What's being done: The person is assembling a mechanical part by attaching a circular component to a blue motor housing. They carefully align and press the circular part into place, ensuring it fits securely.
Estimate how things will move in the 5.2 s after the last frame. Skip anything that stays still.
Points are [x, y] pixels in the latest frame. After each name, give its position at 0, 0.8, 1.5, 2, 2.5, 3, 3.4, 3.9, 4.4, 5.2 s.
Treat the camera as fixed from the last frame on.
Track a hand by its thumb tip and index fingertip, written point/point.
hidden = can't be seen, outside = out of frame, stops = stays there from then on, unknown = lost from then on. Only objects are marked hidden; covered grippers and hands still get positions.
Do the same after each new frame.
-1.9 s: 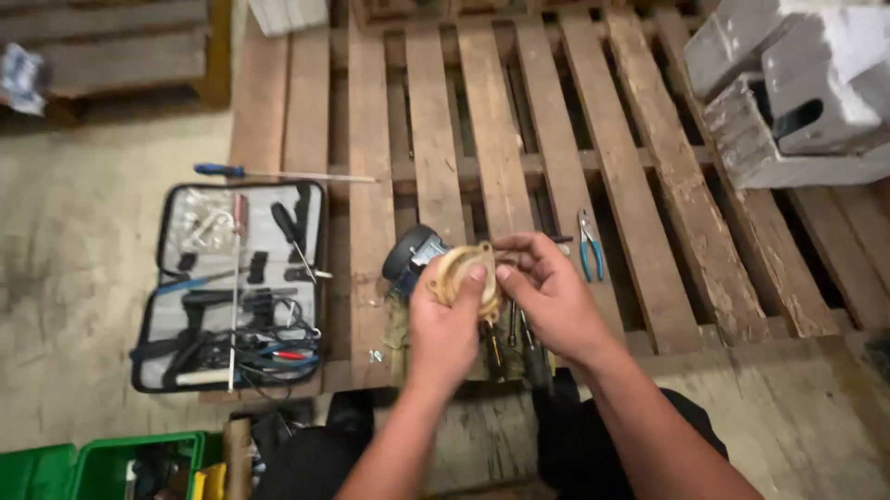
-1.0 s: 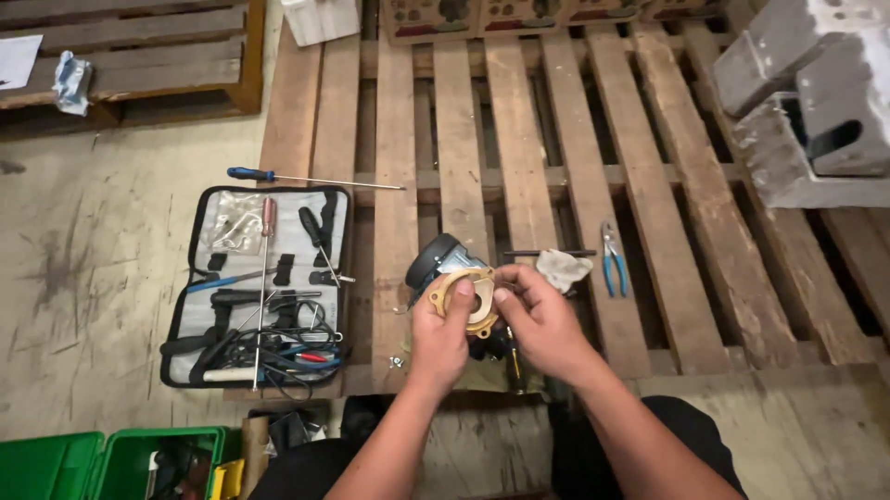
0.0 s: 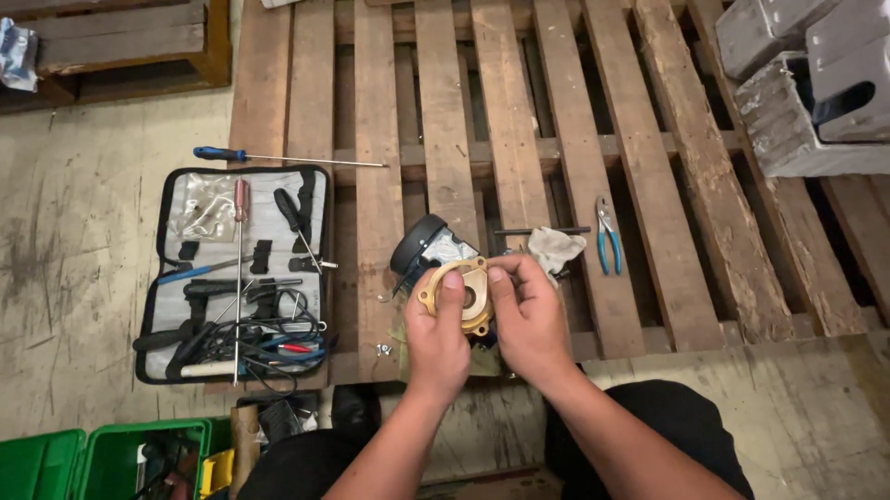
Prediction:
round brass pump cover: [460, 294] [454, 287] [457, 287] [448, 279] [449, 275] [466, 277] [462, 287] [469, 294] [471, 300] [444, 279]
small piece of sandpaper: [491, 267] [505, 267] [494, 274] [521, 263] [506, 284] [511, 272] [504, 275] [505, 274] [505, 274] [510, 269]
left hand: [454, 270]/[472, 284] [446, 265]/[465, 268] [452, 263]/[468, 267] [418, 256]/[445, 269] [420, 261]/[444, 255] [460, 278]/[462, 262] [455, 268]/[463, 261] [472, 275]/[479, 278] [474, 281]/[479, 287] [426, 265]/[435, 270]
right hand: [503, 271]/[488, 263] [505, 277]/[513, 244] [491, 281]/[498, 269] [524, 268]/[526, 259] [504, 287]/[509, 282] [516, 274]/[515, 263] [506, 279]/[508, 265] [510, 277]/[509, 266] [510, 279]/[507, 266] [512, 274]/[514, 261]

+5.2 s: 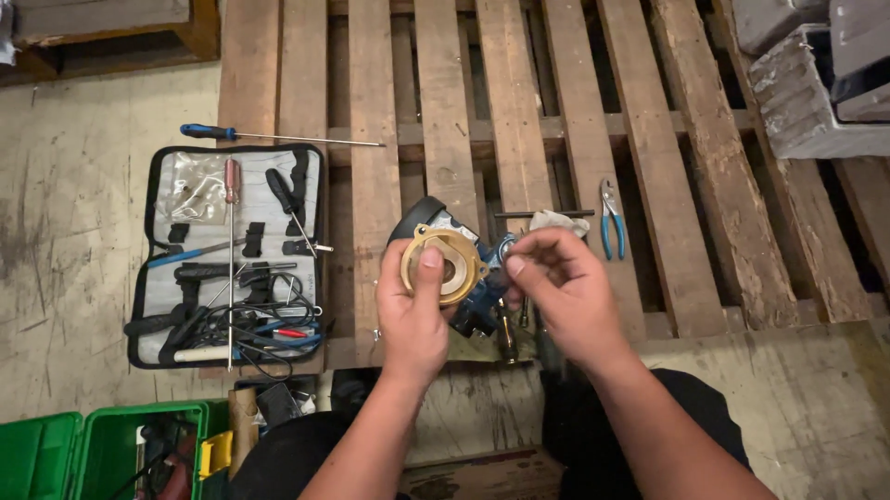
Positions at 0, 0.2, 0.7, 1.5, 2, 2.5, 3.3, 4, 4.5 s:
round brass pump cover: [442, 265] [444, 268] [453, 271] [483, 292] [481, 297] [459, 294] [473, 297] [475, 307] [485, 317]
small piece of sandpaper: [512, 256] [495, 259] [497, 261] [511, 259] [506, 264] [550, 230] [495, 264] [487, 277] hidden
left hand: [423, 251]/[433, 256] [430, 253]/[439, 259] [446, 251]/[450, 256] [494, 279]/[497, 275] [495, 284]/[496, 282] [475, 279]/[478, 273] [495, 297]/[490, 287] [499, 312]/[490, 301] [512, 323]/[507, 307]
right hand: [513, 260]/[516, 246] [498, 265]/[509, 252] [499, 271]/[508, 247] [516, 261]/[513, 249] [512, 264]/[503, 262] [553, 235]/[548, 228] [502, 266]/[502, 257] [496, 275]/[492, 268] [493, 288]/[485, 278]

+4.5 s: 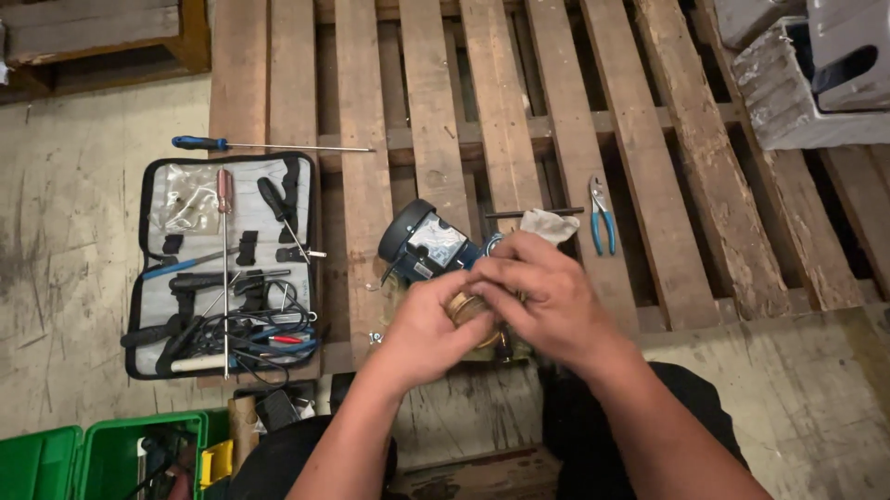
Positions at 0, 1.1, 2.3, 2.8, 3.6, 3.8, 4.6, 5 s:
round brass pump cover: [473, 314] [459, 303] [463, 313] [460, 312] [463, 306] [465, 305] [436, 259] [440, 249]
small piece of sandpaper: hidden [481, 266] [481, 258] [485, 261] [480, 252] [480, 256] [516, 230] [501, 247]
left hand: [500, 319]/[494, 303] [482, 307]/[469, 302] [484, 315]/[474, 305] [480, 311]/[471, 302] [482, 306]/[471, 299] [483, 304]/[473, 300] [418, 243]/[429, 236] [432, 254]/[427, 237]
right hand: [479, 285]/[471, 275] [485, 269]/[473, 254] [473, 264]/[477, 279] [471, 263]/[475, 277] [480, 259]/[480, 256] [472, 262]/[470, 260] [513, 238]/[508, 228] [496, 255]/[491, 237]

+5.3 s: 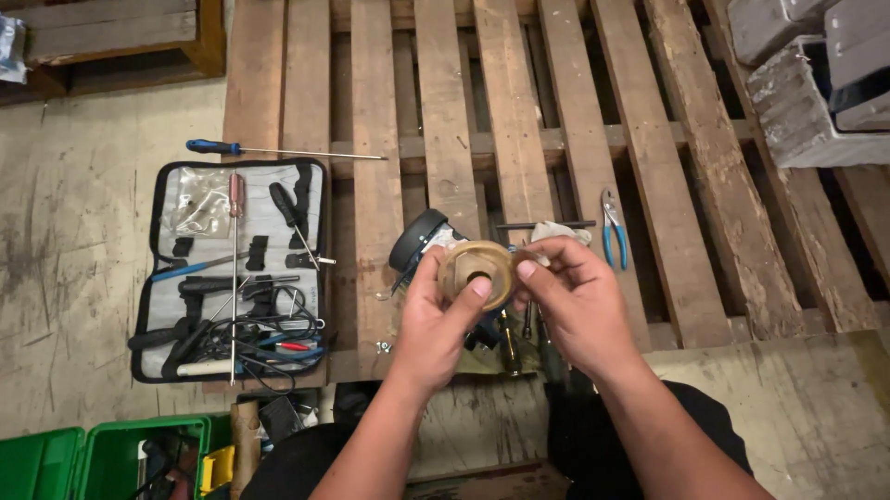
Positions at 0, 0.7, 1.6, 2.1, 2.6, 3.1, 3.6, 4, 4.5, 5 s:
round brass pump cover: [476, 275] [479, 292] [459, 279] [459, 270] [477, 290] [462, 283] [463, 282] [465, 281] [457, 274] [461, 280]
small piece of sandpaper: [526, 260] [516, 259] [508, 271] [505, 272] [512, 253] [500, 264] [501, 257] [505, 256] stops
left hand: [490, 278]/[475, 260] [495, 281]/[488, 264] [465, 264]/[473, 261] [461, 258]/[467, 256] [484, 274]/[493, 269] [463, 266]/[476, 263] [465, 269]/[477, 263] [475, 266]/[480, 263] [457, 254]/[459, 256] [470, 264]/[477, 264]
right hand: [525, 264]/[524, 250] [520, 264]/[517, 242] [503, 273]/[506, 279] [507, 277]/[507, 278] [517, 261]/[514, 255] [502, 274]/[493, 249] [503, 262]/[496, 242] [508, 260]/[509, 240] [508, 264]/[513, 247] [510, 266]/[512, 259]

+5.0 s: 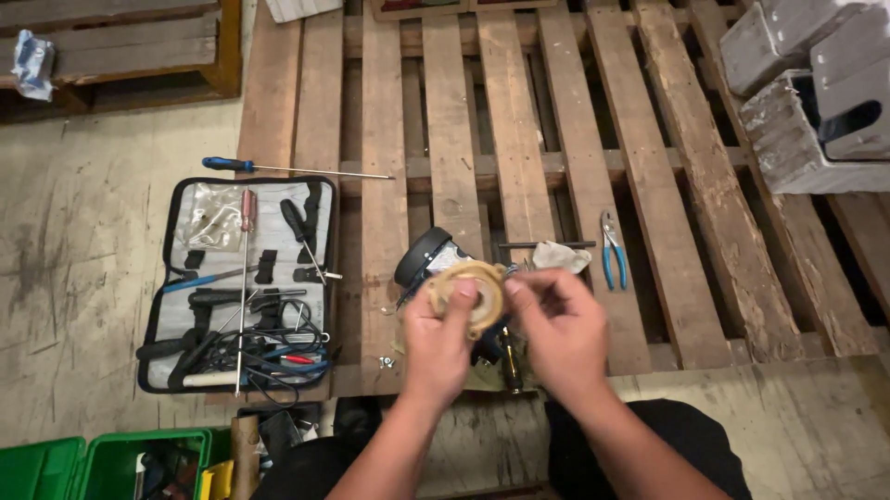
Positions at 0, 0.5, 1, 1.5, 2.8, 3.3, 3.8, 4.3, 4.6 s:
round brass pump cover: [467, 296] [477, 295] [454, 295] [470, 313] [469, 298] [473, 303] [464, 295] [464, 299] [470, 302]
small piece of sandpaper: [512, 278] [540, 268] [530, 281] [528, 269] [536, 274] [517, 273] [517, 269] [508, 281] [511, 273]
left hand: [476, 280]/[482, 280] [445, 267]/[475, 250] [443, 279]/[440, 263] [460, 296]/[462, 275] [460, 285]/[454, 266] [466, 291]/[458, 273] [452, 286]/[449, 268] [453, 284]/[448, 268] [460, 288]/[458, 272]
right hand: [514, 283]/[516, 276] [542, 270]/[541, 258] [539, 283]/[531, 273] [538, 278]/[534, 266] [530, 284]/[532, 261] [514, 279]/[506, 286] [515, 270]/[510, 263] [510, 292]/[512, 269] [514, 289]/[505, 290]

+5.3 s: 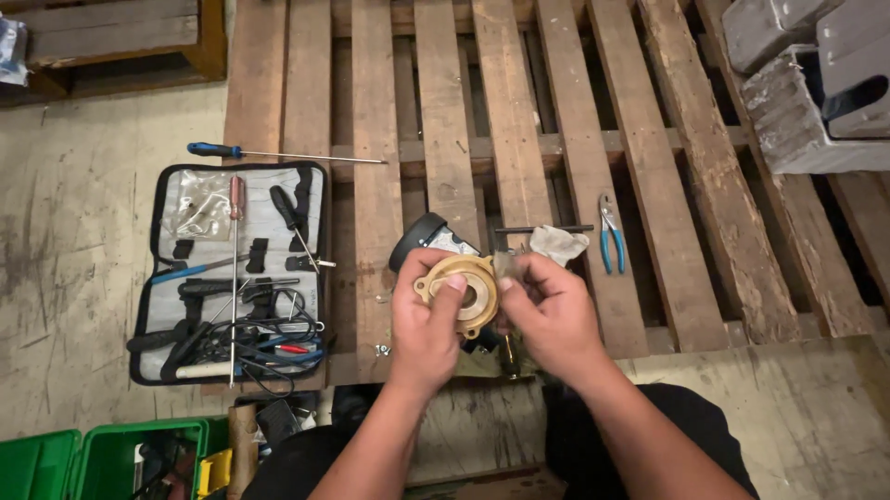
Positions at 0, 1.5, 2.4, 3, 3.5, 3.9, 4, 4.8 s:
small piece of sandpaper: [506, 267] [501, 269] [509, 266] [522, 262] stops
left hand: [453, 275]/[454, 262] [454, 274]/[461, 259] [465, 276]/[467, 258] [473, 273]/[475, 266] [470, 273]/[469, 270] stops
right hand: [500, 280]/[492, 284] [507, 278]/[496, 269] [497, 280]/[496, 275] [519, 283]/[509, 285] [518, 289]/[510, 287] [521, 280]/[508, 279] [516, 283]/[505, 278] [523, 281]/[507, 269]

